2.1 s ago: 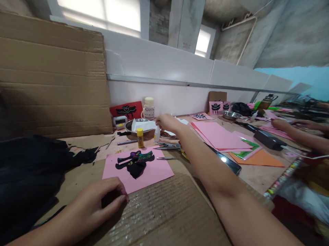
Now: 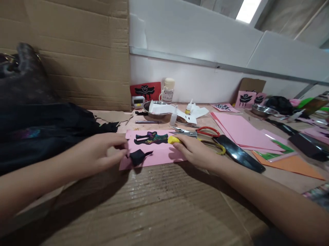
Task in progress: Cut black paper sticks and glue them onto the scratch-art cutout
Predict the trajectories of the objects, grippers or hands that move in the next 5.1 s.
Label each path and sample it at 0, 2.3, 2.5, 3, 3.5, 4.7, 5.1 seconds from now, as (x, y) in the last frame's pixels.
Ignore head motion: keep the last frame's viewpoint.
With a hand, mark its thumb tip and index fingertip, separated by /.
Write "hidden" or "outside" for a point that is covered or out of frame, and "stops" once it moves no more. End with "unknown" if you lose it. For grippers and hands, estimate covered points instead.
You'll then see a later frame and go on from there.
yellow glue stick: (178, 142) (177, 163) (174, 160) (170, 156) (171, 155) (176, 160) (175, 163)
small pink paper strip: hidden hidden (153, 187) (156, 173) (160, 173) (162, 175) (165, 178)
branching black paper scrap: (137, 157) (105, 162) stops
right hand: (171, 143)/(171, 145) (176, 160)/(164, 157) (171, 161)/(165, 155) (165, 159)/(160, 159) (165, 153)/(166, 160) (167, 169)/(171, 161) (165, 171)/(169, 163)

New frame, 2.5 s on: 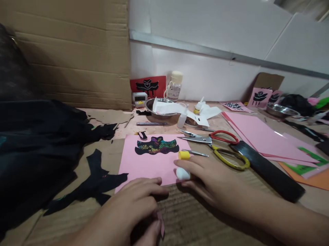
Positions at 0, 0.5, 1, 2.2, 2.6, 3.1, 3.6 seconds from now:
yellow glue stick: (185, 175) (184, 179) (187, 178) (193, 184) (191, 187) (199, 187) (195, 192)
small pink paper strip: (161, 226) (165, 199) (171, 203) (177, 213) (182, 223) (180, 221) (177, 211)
left hand: (152, 221)/(158, 235) (157, 205)/(158, 201) (157, 218)/(168, 216) outside/(175, 226) outside/(181, 242) outside outside/(187, 240)
right hand: (182, 179)/(174, 170) (179, 187)/(170, 180) (180, 178)/(179, 182) (182, 199)/(185, 183) (179, 203)/(182, 186) (185, 205)/(184, 188) (191, 197)/(185, 192)

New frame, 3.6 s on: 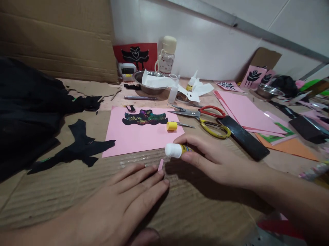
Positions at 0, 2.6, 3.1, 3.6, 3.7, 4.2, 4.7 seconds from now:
yellow glue stick: (178, 151) (173, 165) (174, 164) (173, 164) (172, 163) (172, 165) (172, 157)
small pink paper strip: (161, 165) (158, 177) (158, 177) (158, 177) (158, 177) (159, 178) (158, 172)
right hand: (174, 154)/(170, 152) (165, 176)/(167, 168) (167, 176)/(166, 166) (164, 175)/(166, 166) (164, 175)/(166, 166) (163, 177)/(165, 167) (168, 159)/(165, 158)

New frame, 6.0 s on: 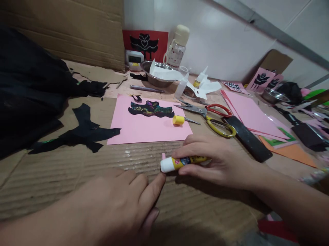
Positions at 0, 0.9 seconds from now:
yellow glue stick: (181, 162) (183, 147)
left hand: (148, 197)/(162, 186) (148, 196)/(165, 175)
right hand: (177, 171)/(171, 160) (176, 153)/(171, 148)

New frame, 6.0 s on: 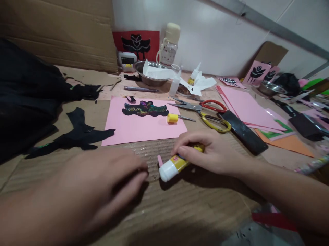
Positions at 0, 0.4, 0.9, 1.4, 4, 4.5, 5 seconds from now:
yellow glue stick: (178, 163) (172, 175) (176, 167) (170, 178) (166, 163) (162, 166) (161, 163)
small pink paper strip: (160, 161) (153, 168) (156, 162) (151, 172) hidden (151, 175) hidden
right hand: (172, 152)/(174, 161) (169, 179)/(166, 174) (170, 154)/(170, 162) (165, 181)/(164, 175) (162, 169)/(161, 161) (158, 176)/(159, 165) (156, 177)/(153, 157)

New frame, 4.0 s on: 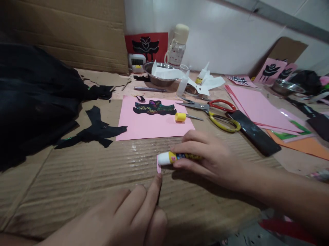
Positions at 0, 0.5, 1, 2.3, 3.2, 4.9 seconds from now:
yellow glue stick: (176, 158) (172, 161) (170, 158) (192, 213) (179, 162) (176, 159)
small pink paper strip: hidden (160, 170) hidden (160, 163) (160, 158) hidden
right hand: (173, 163)/(170, 157) (169, 169)/(168, 160) (167, 170)/(162, 153) (168, 179)/(172, 185) (173, 166)/(168, 159) (171, 158)/(168, 155)

